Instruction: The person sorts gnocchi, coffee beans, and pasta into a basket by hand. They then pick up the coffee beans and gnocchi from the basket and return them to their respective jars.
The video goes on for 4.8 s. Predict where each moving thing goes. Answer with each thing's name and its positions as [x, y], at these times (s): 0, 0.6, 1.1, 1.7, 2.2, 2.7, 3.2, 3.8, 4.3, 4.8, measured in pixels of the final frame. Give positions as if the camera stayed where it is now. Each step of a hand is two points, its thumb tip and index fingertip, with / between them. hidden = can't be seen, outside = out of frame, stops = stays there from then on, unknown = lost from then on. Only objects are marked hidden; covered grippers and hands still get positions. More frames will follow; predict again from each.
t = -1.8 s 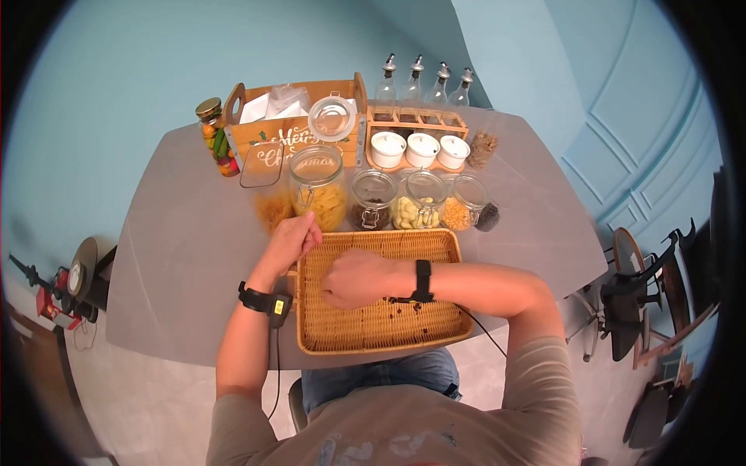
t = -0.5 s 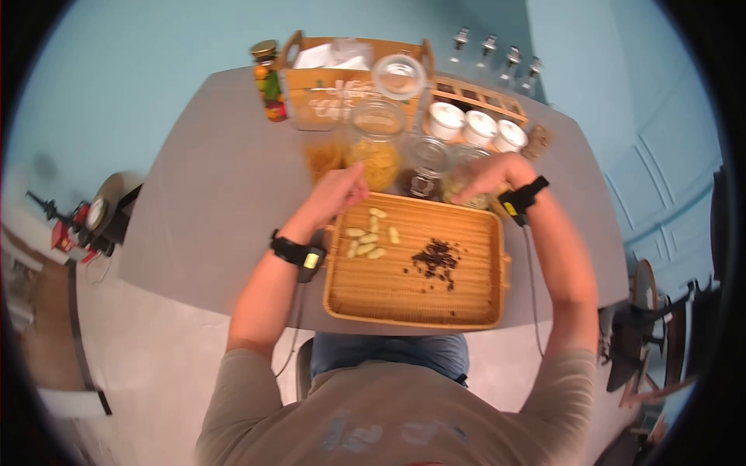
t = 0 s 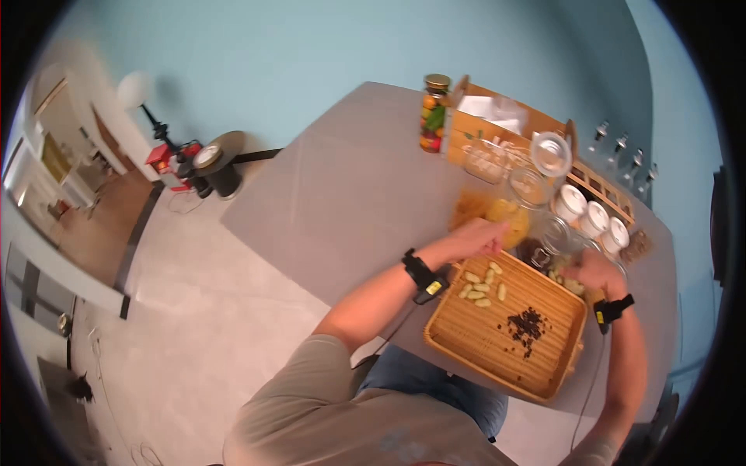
right hand: [560, 267]/[573, 269] [590, 231]/[590, 249] [481, 270]/[491, 279] [580, 235]/[588, 253] [557, 279]/[556, 275] [567, 256]/[580, 268] [575, 229]/[578, 252] [490, 237]/[484, 260] [615, 206]/[611, 240] [615, 239]/[616, 248]

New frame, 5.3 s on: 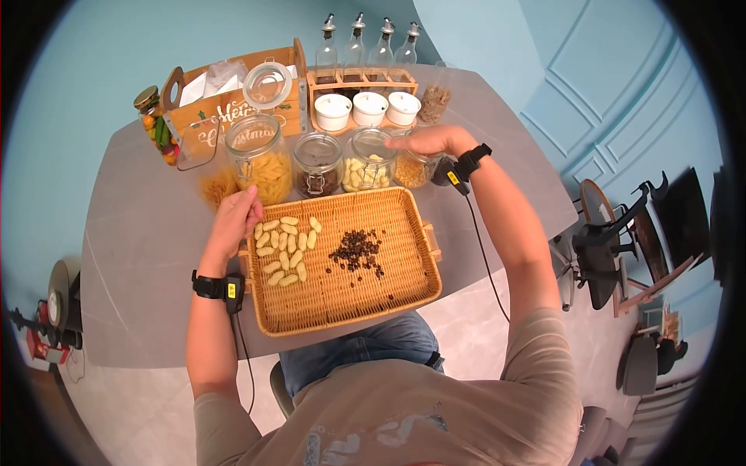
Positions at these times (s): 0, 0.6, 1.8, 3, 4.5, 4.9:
right hand: [384, 141]/[393, 144] [379, 148]/[407, 176] [383, 137]/[417, 164] [362, 203]/[391, 232] [438, 94]/[447, 133] [403, 108]/[417, 141]

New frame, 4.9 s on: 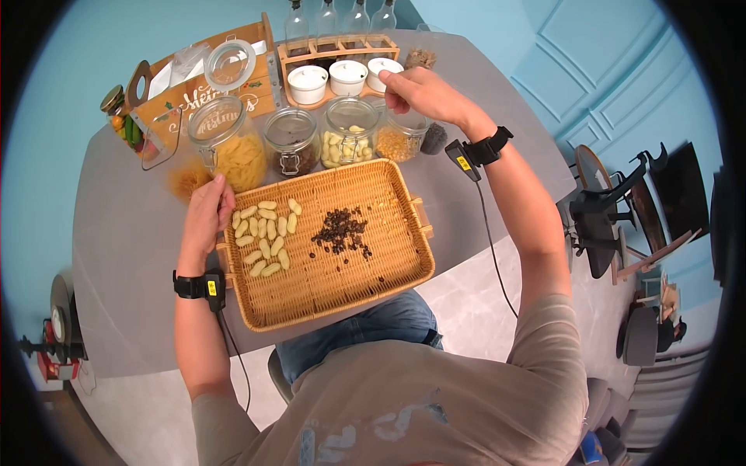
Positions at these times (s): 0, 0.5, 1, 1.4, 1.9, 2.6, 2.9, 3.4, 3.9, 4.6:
left hand: [218, 174]/[227, 205] [219, 174]/[229, 205] [228, 179]/[233, 206] [237, 187]/[236, 209] stops
right hand: [379, 73]/[399, 108] [336, 83]/[360, 113] [205, 98]/[218, 101] [221, 127]/[229, 128] [194, 161]/[217, 158] [191, 180]/[225, 170] [190, 178]/[232, 146] [184, 140]/[220, 135] [171, 124]/[208, 129] [212, 217]/[265, 241]

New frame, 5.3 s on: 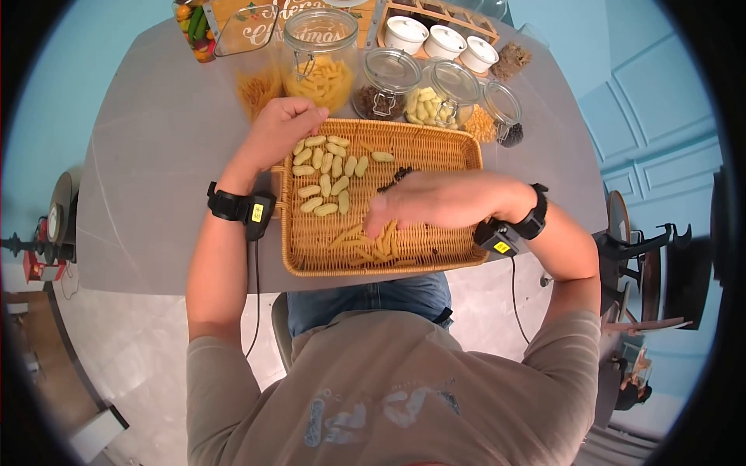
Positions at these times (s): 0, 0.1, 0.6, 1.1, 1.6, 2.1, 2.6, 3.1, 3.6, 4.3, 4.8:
right hand: [374, 208]/[376, 239] [383, 167]/[385, 209] [377, 149]/[381, 150] [356, 175]/[366, 167] [302, 90]/[320, 80] [298, 89]/[323, 89] [305, 65]/[335, 52] [333, 44]/[329, 35] [374, 221]/[369, 217] [252, 22]/[260, 20] [270, 67]/[273, 56]

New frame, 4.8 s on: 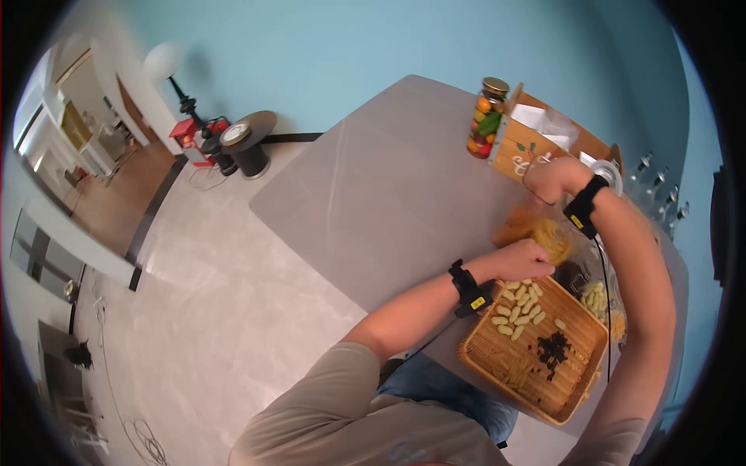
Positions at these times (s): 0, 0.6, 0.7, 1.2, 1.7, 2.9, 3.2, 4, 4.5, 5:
bunch of spaghetti: hidden hidden hidden hidden hidden hidden [542, 198] [589, 193] [585, 289] [559, 309]
left hand: [550, 270]/[535, 273] [549, 270]/[532, 276] [550, 270]/[533, 276] [551, 269]/[533, 275] [551, 271]/[532, 275] [550, 271]/[535, 277] [550, 272]/[533, 276] [551, 267]/[543, 269] [550, 218]/[566, 266] [543, 316]/[540, 321]
right hand: [533, 210]/[536, 201] [528, 227]/[534, 200] [528, 226]/[532, 204] [534, 223]/[539, 208] [535, 206]/[533, 198] [546, 194]/[542, 192] [565, 181]/[560, 181] [613, 205]/[615, 212] [604, 299]/[602, 301] [568, 317]/[571, 321]

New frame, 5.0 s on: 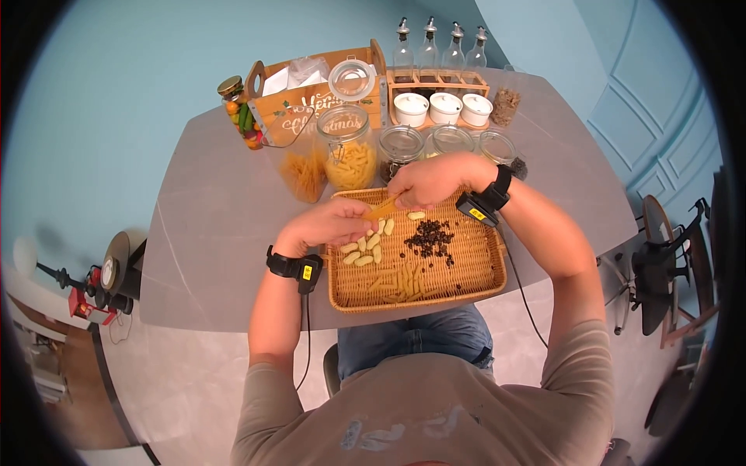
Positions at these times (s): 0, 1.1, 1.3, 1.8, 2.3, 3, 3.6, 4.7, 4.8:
bunch of spaghetti: [381, 210] [373, 201] [390, 197] [394, 208] stops
left hand: [371, 227]/[375, 232] [337, 161]/[369, 181] [334, 161]/[363, 183] [342, 165]/[362, 188] [346, 172]/[356, 186] [361, 194]/[351, 212] [364, 199]/[353, 213] stops
right hand: [397, 208]/[410, 208] [380, 211]/[379, 206] [410, 203]/[410, 198] [420, 206]/[420, 203] [431, 201]/[435, 197] [275, 133]/[279, 126] [306, 162]/[306, 143] [303, 89]/[316, 83] [319, 88]/[332, 82]

